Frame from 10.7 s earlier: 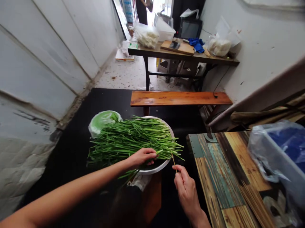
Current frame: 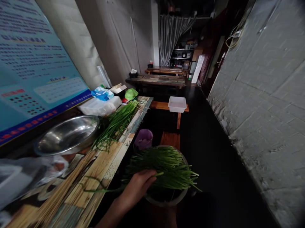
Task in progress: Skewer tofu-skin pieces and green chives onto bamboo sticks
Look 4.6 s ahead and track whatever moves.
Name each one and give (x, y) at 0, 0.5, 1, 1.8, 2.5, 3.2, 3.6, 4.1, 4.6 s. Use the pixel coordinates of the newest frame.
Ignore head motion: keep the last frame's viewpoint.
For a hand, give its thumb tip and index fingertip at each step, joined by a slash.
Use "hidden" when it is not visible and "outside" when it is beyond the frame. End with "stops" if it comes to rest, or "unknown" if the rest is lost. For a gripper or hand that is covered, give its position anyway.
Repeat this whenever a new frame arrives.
bamboo skewer for chives: hidden hidden (170, 191) (169, 191) (170, 192) (188, 198) (185, 195) (184, 197) (186, 198)
green chive stalk: (133, 182) (135, 183) (148, 184) (148, 182) (150, 183) hidden hidden hidden hidden
left hand: (155, 175)/(159, 173) (157, 177)/(159, 178) (168, 178)/(169, 182) (166, 177)/(167, 182) (169, 180)/(169, 187) (181, 174)/(182, 174) (177, 173)/(177, 175) (174, 176)/(177, 175) (185, 200)/(187, 199)

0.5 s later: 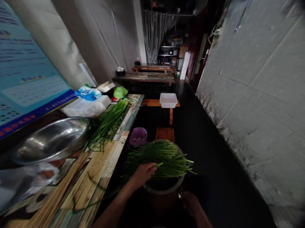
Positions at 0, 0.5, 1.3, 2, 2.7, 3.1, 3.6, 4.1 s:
bamboo skewer for chives: hidden (170, 179) (168, 180) (169, 181) (186, 183) (183, 180) (182, 183) (184, 184)
green chive stalk: (136, 176) (148, 176) (148, 175) (150, 176) hidden hidden hidden hidden
left hand: (156, 168)/(158, 169) (166, 168)/(168, 172) (165, 167)/(166, 172) (167, 170)/(168, 177) (178, 164)/(179, 164) (174, 163)/(175, 165) (172, 166)/(175, 165) (183, 185)/(186, 184)

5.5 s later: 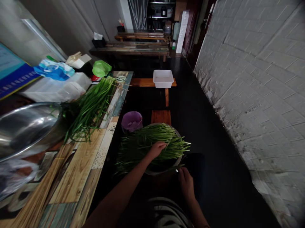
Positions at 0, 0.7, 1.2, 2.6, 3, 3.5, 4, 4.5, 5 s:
left hand: (167, 145)/(169, 145) (167, 152)/(167, 152) (171, 152)/(170, 152) (178, 162)/(178, 163) (174, 153)/(175, 155) (175, 155)/(175, 158) (180, 151)/(181, 152) (175, 143)/(175, 143) (176, 150)/(176, 152)
right hand: (180, 170)/(178, 172) (178, 171)/(176, 173) (175, 171)/(173, 172) (180, 174)/(177, 179) (177, 172)/(175, 175) (176, 171)/(174, 174) (179, 171)/(177, 175) (180, 169)/(177, 173) (179, 168)/(176, 170)

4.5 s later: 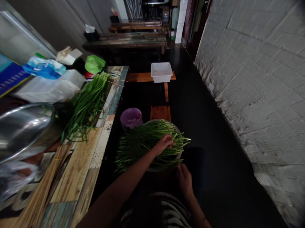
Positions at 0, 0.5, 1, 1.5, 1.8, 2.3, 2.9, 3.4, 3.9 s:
bamboo skewer for chives: (179, 163) (178, 162) (177, 163) (175, 162) (176, 158) (179, 161) (177, 158) (176, 156) (175, 152)
left hand: (173, 140)/(173, 139) (174, 147)/(174, 148) (173, 146)/(174, 149) (173, 152)/(173, 154) (169, 147)/(170, 148) (169, 143)/(170, 143) (173, 143)/(173, 144) (174, 144)/(174, 146) (174, 149)/(173, 149)
right hand: (178, 166)/(176, 169) (177, 165)/(175, 167) (176, 165)/(174, 168) (175, 164)/(173, 167) (176, 161)/(174, 164) (178, 162)/(177, 166) (177, 160)/(175, 162) (176, 159)/(173, 161) (176, 153)/(173, 155)

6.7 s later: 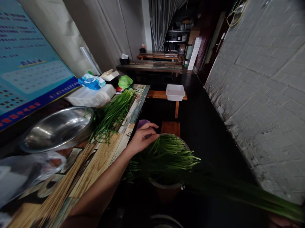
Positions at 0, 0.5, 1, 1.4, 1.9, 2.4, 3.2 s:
bamboo skewer for chives: hidden hidden (262, 198) (184, 171) (182, 167) stops
green chive stalk: (155, 143) (144, 146) (159, 157) (162, 159) (165, 158) stops
left hand: (158, 135)/(156, 139) (146, 122)/(144, 127) (169, 142)/(171, 142) (173, 145)/(175, 146) (175, 146)/(175, 148) (175, 146)/(177, 147) (177, 148)/(176, 152)

